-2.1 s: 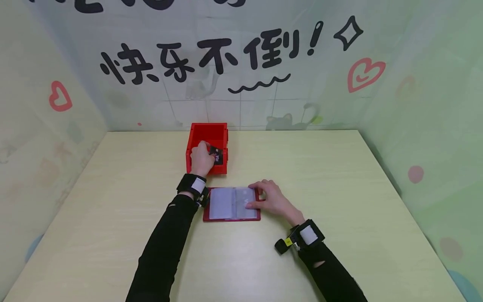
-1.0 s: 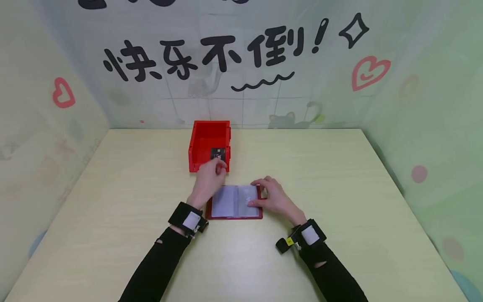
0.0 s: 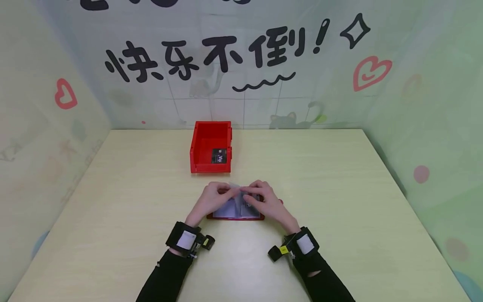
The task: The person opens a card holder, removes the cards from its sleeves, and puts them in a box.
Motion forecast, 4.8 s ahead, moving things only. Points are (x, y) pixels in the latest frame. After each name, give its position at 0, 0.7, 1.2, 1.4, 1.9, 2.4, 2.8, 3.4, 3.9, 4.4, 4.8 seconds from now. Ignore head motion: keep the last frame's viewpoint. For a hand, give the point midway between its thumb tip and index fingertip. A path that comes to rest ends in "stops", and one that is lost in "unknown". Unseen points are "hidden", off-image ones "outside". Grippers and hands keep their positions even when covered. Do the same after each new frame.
black VIP card: (251, 203) (251, 203) (251, 203) (251, 203) (252, 202) (251, 202) (244, 202) (222, 178) (218, 154) stops
left hand: (235, 188) (223, 186) (241, 191) (240, 191) (241, 187) (240, 187) (237, 187) (215, 165) (211, 146) (213, 146) (216, 153)
right hand: (240, 192) (253, 194) stops

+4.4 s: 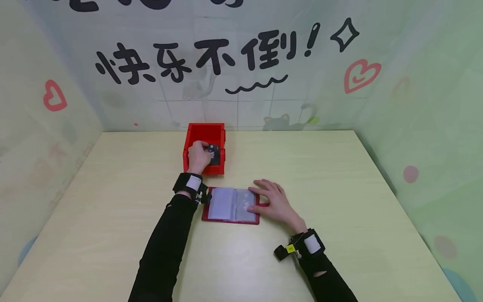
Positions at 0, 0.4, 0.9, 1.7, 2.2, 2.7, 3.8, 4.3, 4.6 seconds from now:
left hand: (207, 148) (210, 154) (213, 156) (231, 202) (233, 207) (233, 205) (221, 189) (226, 192) (231, 195)

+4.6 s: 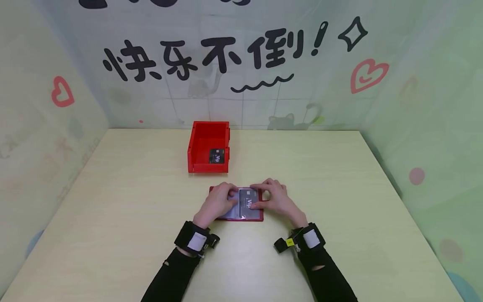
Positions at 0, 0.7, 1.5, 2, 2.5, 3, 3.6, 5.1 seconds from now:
black VIP card: (249, 203) (249, 203) (247, 202) (238, 202) (229, 199) (216, 176) (213, 150) (220, 155)
left hand: (236, 194) (235, 193) (236, 190) (232, 190) (222, 187) (209, 166) (205, 144) (217, 159)

